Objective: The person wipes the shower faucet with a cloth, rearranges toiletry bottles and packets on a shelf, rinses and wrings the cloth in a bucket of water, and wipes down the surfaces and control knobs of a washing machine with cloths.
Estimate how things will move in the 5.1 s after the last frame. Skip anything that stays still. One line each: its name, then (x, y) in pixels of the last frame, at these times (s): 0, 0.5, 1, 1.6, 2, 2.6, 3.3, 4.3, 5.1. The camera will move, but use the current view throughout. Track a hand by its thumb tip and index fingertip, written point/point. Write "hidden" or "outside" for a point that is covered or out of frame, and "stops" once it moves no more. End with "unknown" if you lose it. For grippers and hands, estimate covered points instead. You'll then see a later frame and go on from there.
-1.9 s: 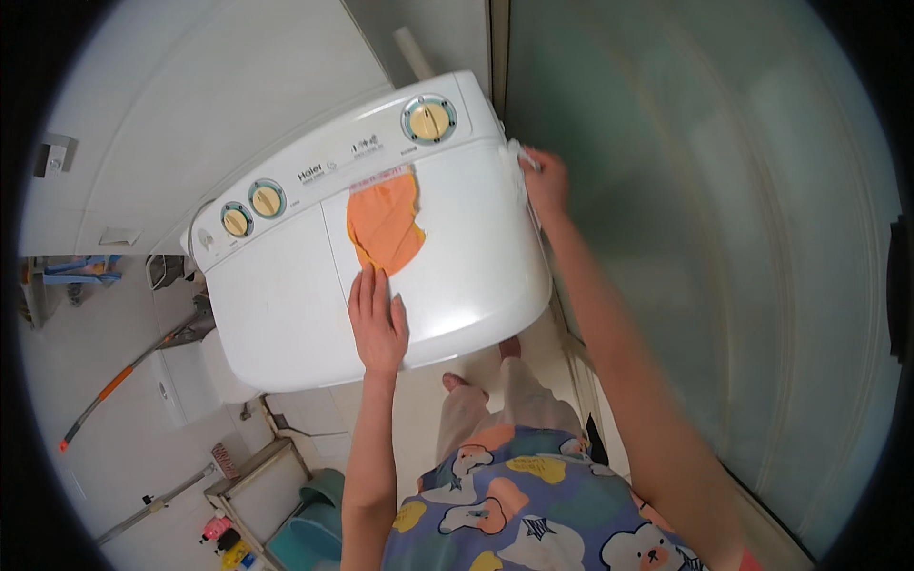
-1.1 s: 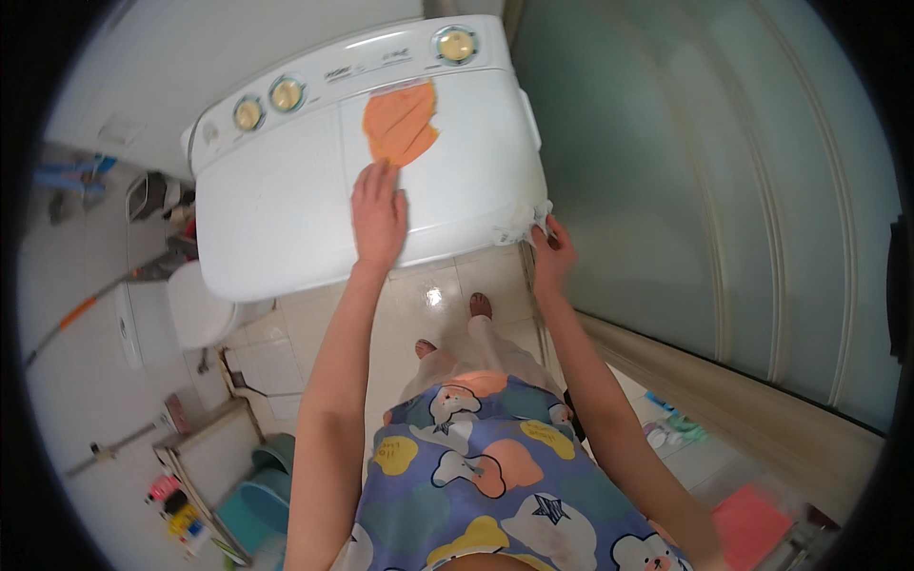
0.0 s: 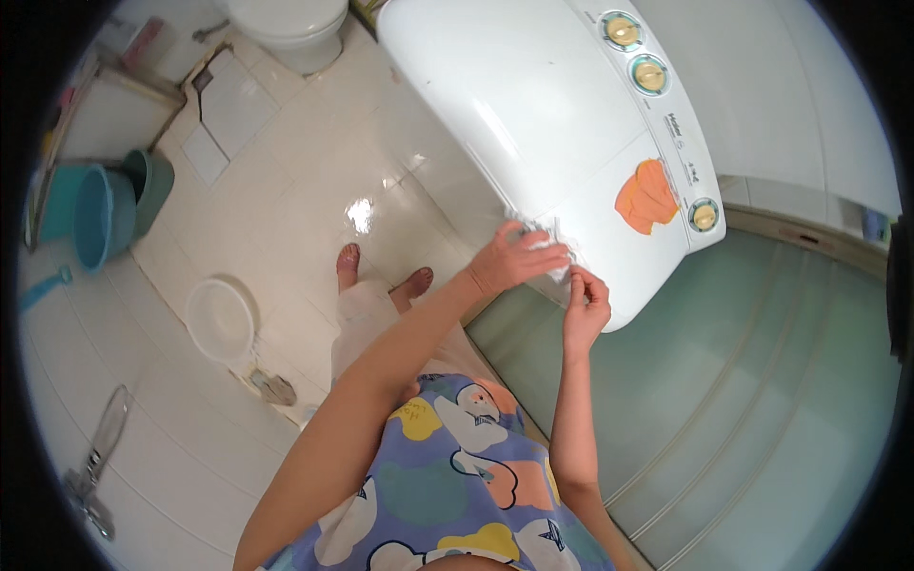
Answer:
white printed cleaning wipe: (544, 241) (532, 225) (483, 156) (428, 75) (411, 6) (494, 83) (583, 90) (605, 133) (592, 20)
left hand: (541, 262)/(562, 258) (531, 242)/(542, 223) (485, 171)/(478, 141) (446, 104)/(436, 71) (439, 23)/(433, 1) (472, 61)/(489, 70) (508, 37)/(517, 26) (486, 9)/outside (491, 14)/outside
right hand: (578, 276)/(576, 269) (577, 176)/(572, 169) (523, 140)/(525, 119) (505, 141)/(519, 118) (490, 144)/(507, 121) (534, 110)/(559, 91) (615, 118)/(624, 119) (596, 109)/(622, 126) (607, 35)/(606, 24)

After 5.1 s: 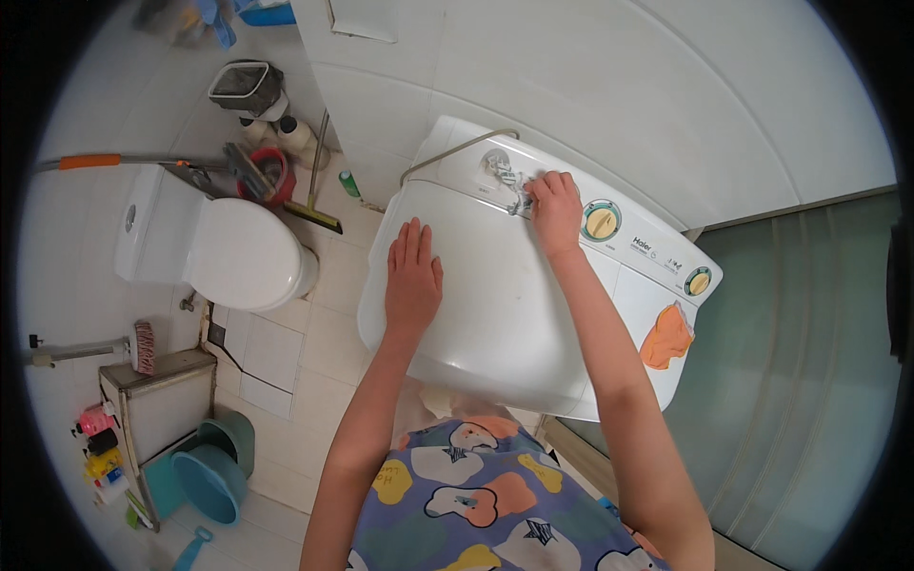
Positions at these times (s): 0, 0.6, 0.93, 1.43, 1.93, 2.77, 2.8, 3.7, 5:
white printed cleaning wipe: (517, 187) (520, 164) (515, 185) (495, 179) (482, 183) (488, 196) (481, 196) (497, 197) (501, 214)
right hand: (538, 192)/(531, 184) (536, 185)/(532, 179) (525, 188)/(521, 185) (506, 189)/(506, 180) (482, 211)/(489, 189) (486, 229)/(491, 206) (481, 233)/(484, 211) (496, 205)/(502, 190) (502, 242)/(517, 208)

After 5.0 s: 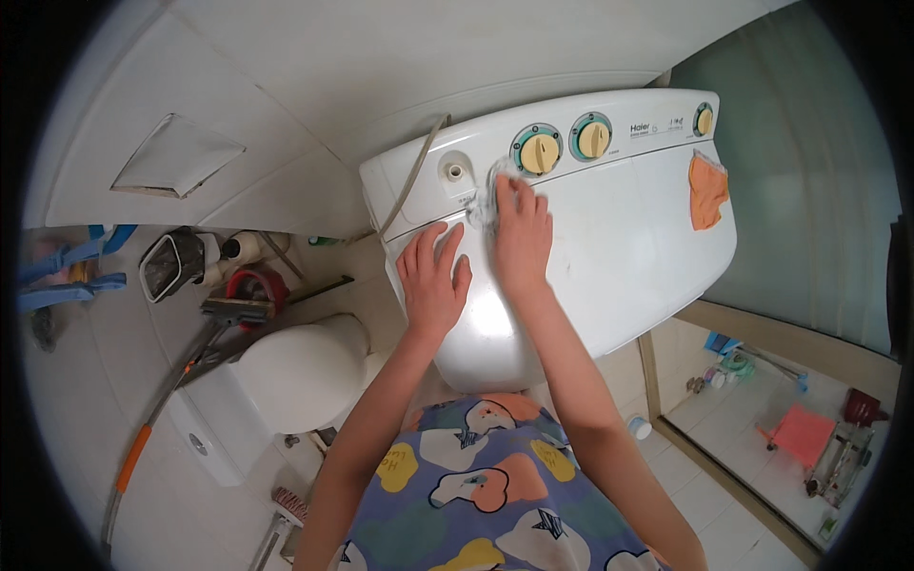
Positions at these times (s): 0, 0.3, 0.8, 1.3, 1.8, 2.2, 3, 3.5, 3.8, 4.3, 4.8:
white printed cleaning wipe: (488, 197) (494, 200) (489, 210) (490, 211) (484, 208) (493, 134) (500, 291) (486, 241) (514, 135) (521, 170) (528, 176)
right hand: (510, 222)/(500, 180) (514, 220)/(511, 175) (507, 226)/(507, 185) (513, 230)/(508, 185) (507, 226)/(506, 185) (508, 156)/(503, 112) (513, 275)/(497, 263) (563, 265)/(561, 253) (555, 272)/(551, 267) stops

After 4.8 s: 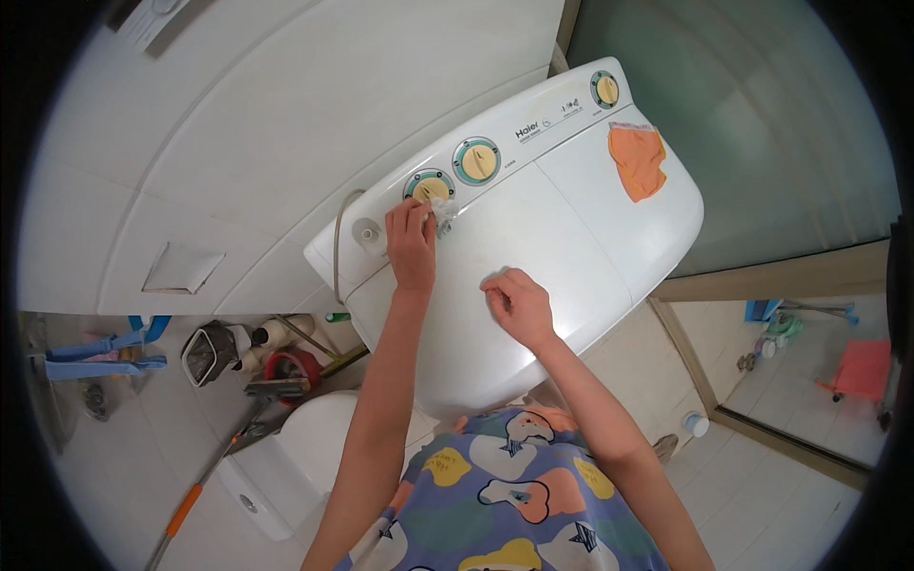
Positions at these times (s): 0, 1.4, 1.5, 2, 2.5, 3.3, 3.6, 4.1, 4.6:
white printed cleaning wipe: (441, 213) (473, 162) (470, 163) (476, 169) (481, 166) (546, 194) (564, 202) (523, 212) (500, 210)
left hand: (433, 217)/(429, 204) (489, 231)/(471, 197) (488, 230)/(470, 195) (486, 230)/(467, 198) (494, 230)/(478, 194) (502, 219)/(485, 191) (495, 223)/(477, 195) (485, 231)/(469, 205) (484, 238)/(471, 208)
right hand: (494, 290)/(489, 287) (480, 166)/(483, 159) (477, 167)/(478, 160) (484, 182)/(480, 173) (491, 163)/(484, 154) (564, 171)/(561, 170) (566, 165)/(566, 171) (519, 189)/(519, 179) (487, 173)/(492, 168)

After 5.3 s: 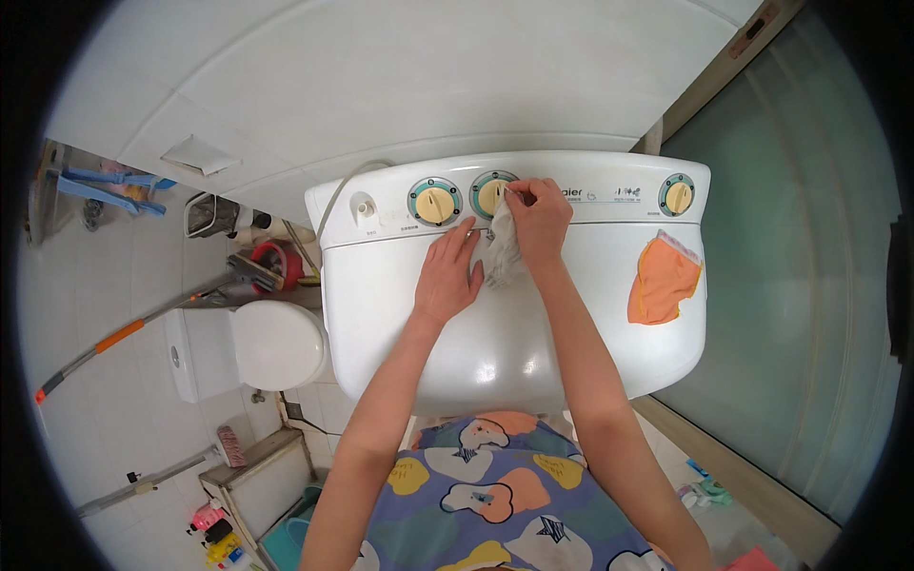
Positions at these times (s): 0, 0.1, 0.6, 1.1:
white printed cleaning wipe: (501, 240) (500, 241) (514, 235) (481, 222)

